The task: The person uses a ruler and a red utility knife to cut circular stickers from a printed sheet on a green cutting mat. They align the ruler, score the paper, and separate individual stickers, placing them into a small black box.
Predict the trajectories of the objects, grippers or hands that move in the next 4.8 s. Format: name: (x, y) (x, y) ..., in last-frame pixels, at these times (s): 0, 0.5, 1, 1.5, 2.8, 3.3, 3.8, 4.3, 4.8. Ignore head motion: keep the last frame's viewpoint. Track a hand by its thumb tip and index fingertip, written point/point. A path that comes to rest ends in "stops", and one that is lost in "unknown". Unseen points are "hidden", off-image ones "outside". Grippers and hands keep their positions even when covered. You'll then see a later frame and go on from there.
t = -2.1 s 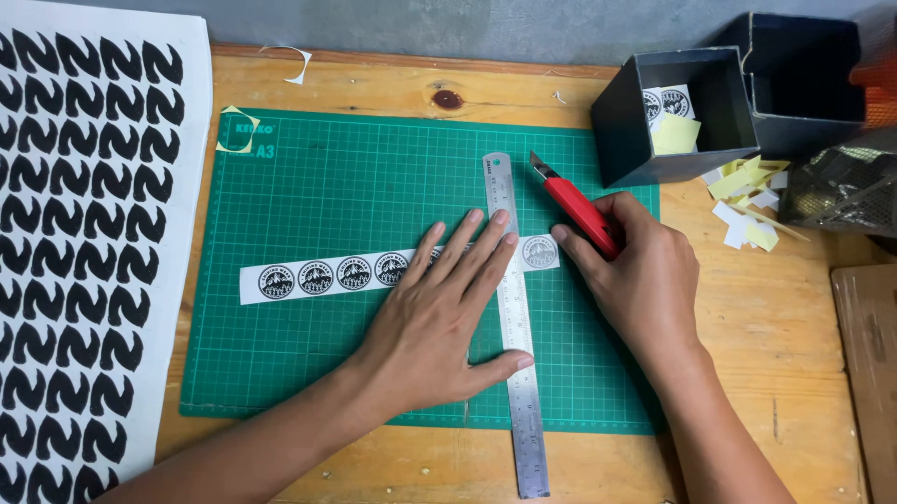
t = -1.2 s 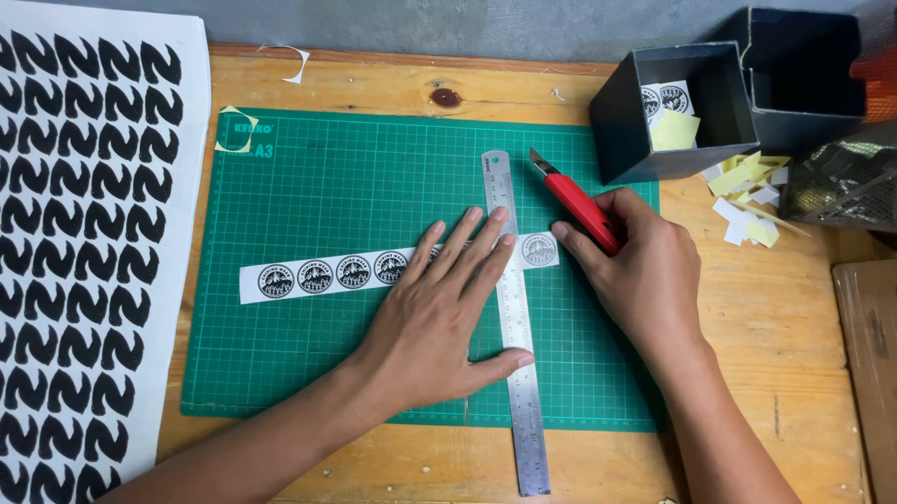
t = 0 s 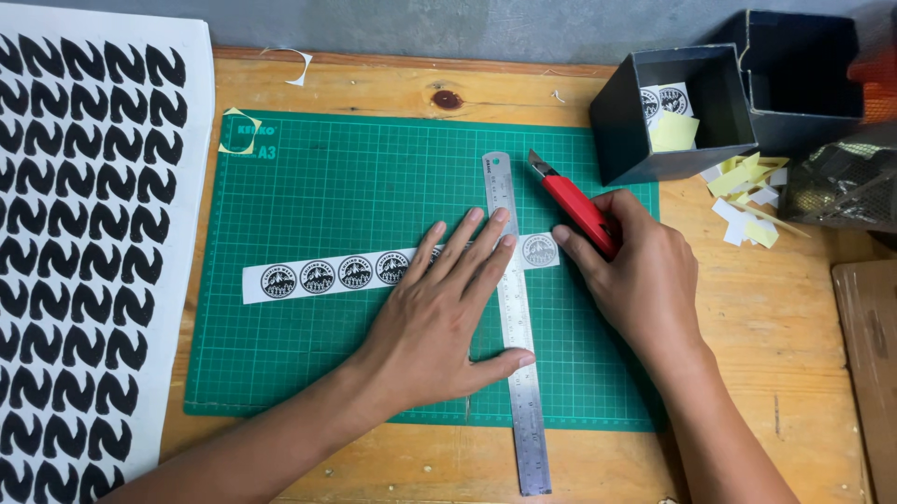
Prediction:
red utility knife: (580, 211) (580, 211) (640, 216) (525, 326) hidden hidden hidden (595, 348) (595, 348)
square-cut logo sticker: hidden hidden hidden hidden (539, 245) (533, 246) (536, 244) (569, 222) (649, 186)
left hand: (534, 357)/(516, 236) (535, 355)/(515, 235) (535, 353)/(514, 242) (526, 358)/(508, 245) (534, 362)/(498, 259) stops
right hand: (559, 231)/(592, 216) (559, 232)/(592, 216) (608, 212)/(610, 172) (535, 314)/(548, 249) (583, 261)/(565, 186) (548, 239)/(567, 153) (544, 233)/(568, 165) (572, 215)/(598, 146) (677, 185)/(674, 167)

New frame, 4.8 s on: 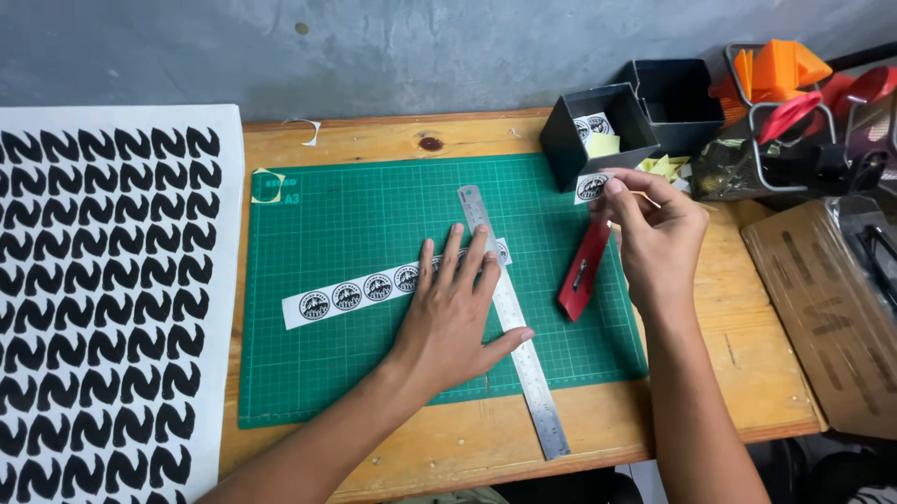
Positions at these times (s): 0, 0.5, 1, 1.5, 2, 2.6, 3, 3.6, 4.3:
red utility knife: (584, 262) (584, 262) (579, 238) (550, 241) (554, 233) (552, 233) (551, 233) (548, 230) (541, 239)
strip of round logo stickers: (398, 283) (395, 283) (395, 281) (400, 279) (423, 282) stops
left hand: (533, 336)/(492, 262) (512, 309)/(480, 232) (503, 282)/(467, 214) (451, 262)/(432, 198) (529, 316)/(488, 234) (524, 322)/(498, 231) (528, 308)/(495, 224) stops
right hand: (612, 183)/(608, 172) (613, 196)/(631, 215) (564, 242)/(580, 224) (528, 257)/(553, 221) (522, 253)/(554, 214) (521, 254)/(552, 216) (520, 251)/(553, 220) (520, 253)/(551, 221) (521, 257)/(537, 239)

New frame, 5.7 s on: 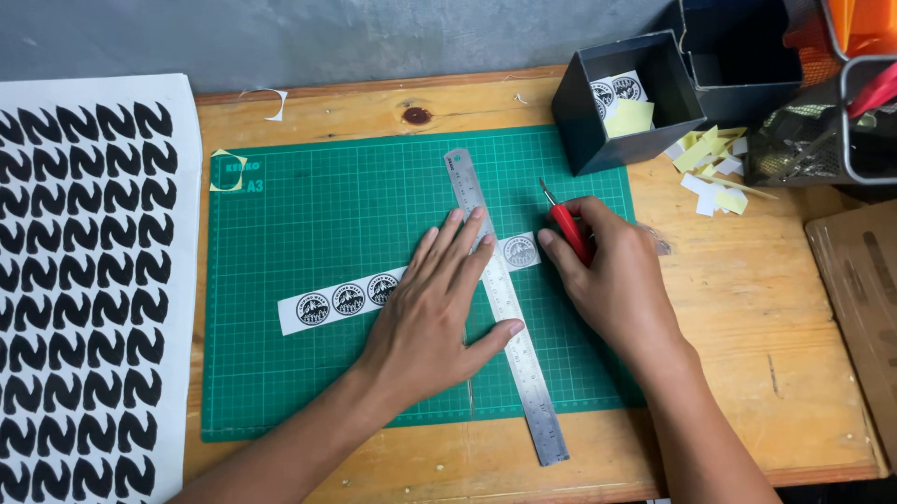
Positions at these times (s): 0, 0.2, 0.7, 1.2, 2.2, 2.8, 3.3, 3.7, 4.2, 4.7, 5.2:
steel ruler: (506, 307) (506, 307) (505, 308) (503, 308) (505, 308) (504, 313) (502, 308) (499, 306) (496, 316) (488, 326) (487, 326)
red utility knife: (572, 232) (570, 233) (568, 235) (562, 234) (568, 231) (548, 256) (496, 304) (503, 369) (572, 256) (580, 273) (580, 273)
strip of round logo stickers: (406, 283) (407, 283) (406, 282) (405, 283) (406, 283) (406, 283) (402, 283) (385, 286) stops
left hand: (522, 323)/(494, 237) (522, 323)/(496, 237) (521, 327)/(497, 239) (521, 326)/(495, 241) (518, 330)/(491, 270) (518, 331)/(492, 271) (515, 325)/(492, 267) (515, 324)/(491, 275) (510, 327)/(482, 279) (498, 324)/(474, 286) (499, 323)/(474, 285)
right hand: (543, 234)/(558, 227) (540, 236)/(556, 227) (538, 239)/(556, 229) (537, 238)/(556, 231) (543, 237)/(570, 202) (539, 259)/(542, 216) (514, 300)/(516, 248) (525, 362)/(534, 295) (590, 265)/(584, 213) (533, 296)/(559, 234) (535, 296)/(554, 223)

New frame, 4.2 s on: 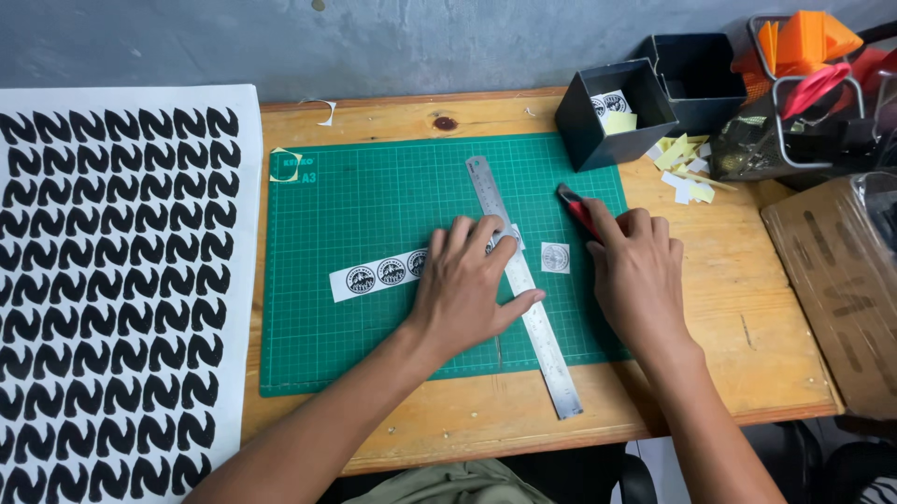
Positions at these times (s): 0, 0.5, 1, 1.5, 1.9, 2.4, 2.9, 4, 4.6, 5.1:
red utility knife: (589, 223) (600, 225) (600, 225) (600, 225) (600, 225) (576, 195) (553, 203) (551, 204) (559, 195) (556, 196)
strip of round logo stickers: (425, 263) (426, 262) (424, 262) (426, 261) (427, 260) (441, 260) stops
square-cut logo sticker: (555, 258) (555, 258) (541, 254) (544, 214) hidden hidden hidden hidden hidden hidden
left hand: (534, 293)/(509, 253) (524, 290)/(503, 259) (525, 289)/(503, 257) (521, 287)/(505, 253) (471, 244)/(473, 176) (490, 244)/(478, 184) (532, 292)/(491, 203) (529, 287)/(493, 212) stops
right hand: (595, 246)/(589, 203) (550, 272)/(571, 216) (550, 274)/(566, 210) (570, 223)/(585, 163) (613, 176)/(619, 171) (566, 209)/(577, 203) (525, 221)/(542, 200) (526, 221)/(542, 202) (539, 207)/(549, 205) (538, 210)/(547, 206)

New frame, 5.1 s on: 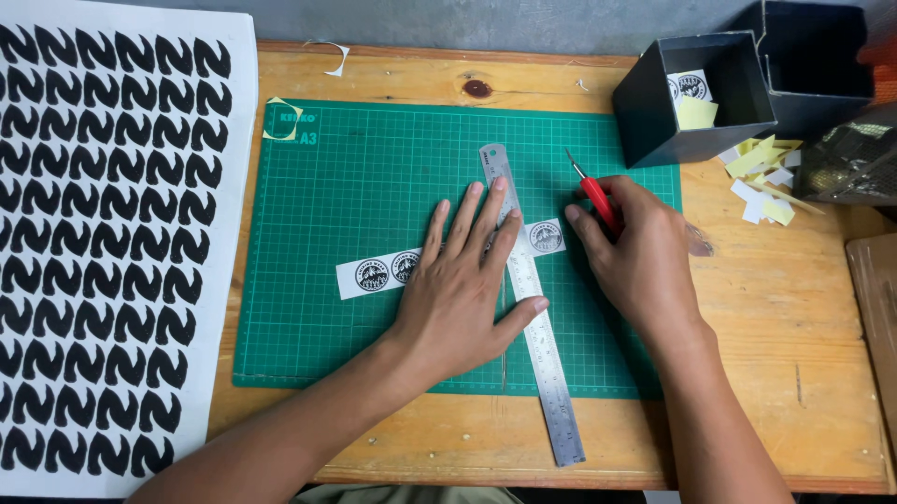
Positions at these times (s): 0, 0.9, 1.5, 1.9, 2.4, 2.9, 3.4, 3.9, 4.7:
red utility knife: (603, 206) (595, 201) (541, 266) (535, 282) (632, 282) (634, 254) (634, 254) (634, 254) (626, 226)
strip of round logo stickers: (450, 259) (447, 256) (446, 254) (445, 256) (427, 261) (427, 262) (428, 264) (426, 263) (443, 253)
square-cut logo sticker: hidden hidden hidden (579, 301) (579, 301) (579, 301) (580, 300) (618, 247) (688, 104)
left hand: (546, 299)/(520, 212) (544, 321)/(517, 250) (541, 316)/(518, 260) (533, 314)/(521, 267) (536, 322)/(515, 262) (545, 320)/(518, 260) (546, 320)/(518, 259) (541, 323)/(520, 254) (478, 240)/(463, 158)
right hand: (573, 209)/(584, 205) (587, 221)/(593, 176) (550, 286)/(548, 227) (543, 301)/(546, 240) (615, 293)/(626, 239) (567, 326)/(575, 260) (569, 323)/(584, 241) (620, 242)/(653, 178) (614, 235)/(621, 215)

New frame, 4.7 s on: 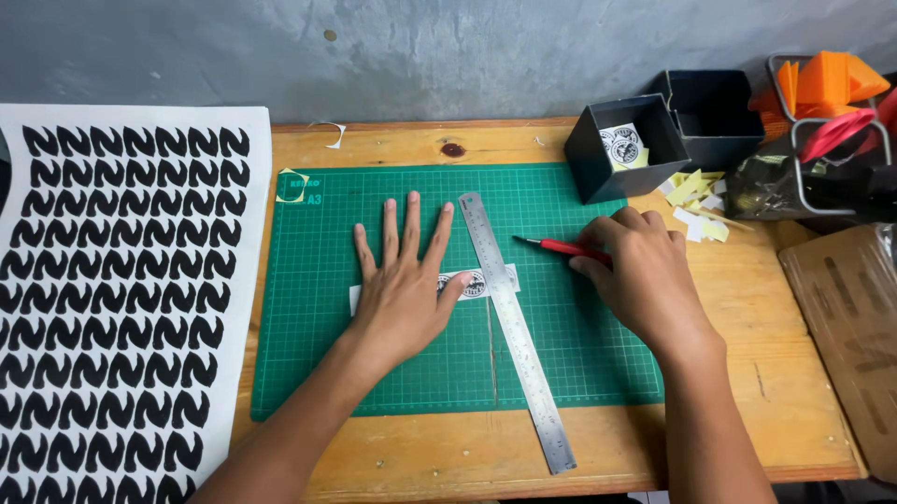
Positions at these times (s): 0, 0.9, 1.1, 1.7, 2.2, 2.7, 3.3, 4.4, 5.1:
red utility knife: (579, 251) (565, 215) (544, 226) (540, 228) (537, 229) (540, 229) (558, 214) (575, 221) (510, 289)
strip of round logo stickers: (435, 290) (452, 284) stops
left hand: (464, 275)/(445, 208) (520, 323)/(484, 242) (520, 325)/(492, 243) (521, 331)/(491, 247) (523, 341)/(494, 253) (525, 342)/(494, 252) (527, 341)/(497, 266) (526, 353)/(494, 284) (522, 353)/(495, 286)
right hand: (581, 263)/(585, 245) (547, 225)/(571, 237) (518, 256)/(557, 247) (518, 256)/(561, 251) (536, 250)/(555, 246) (533, 249)/(560, 249) (546, 237)/(563, 221) (562, 241)/(561, 209) (521, 320)/(520, 266)

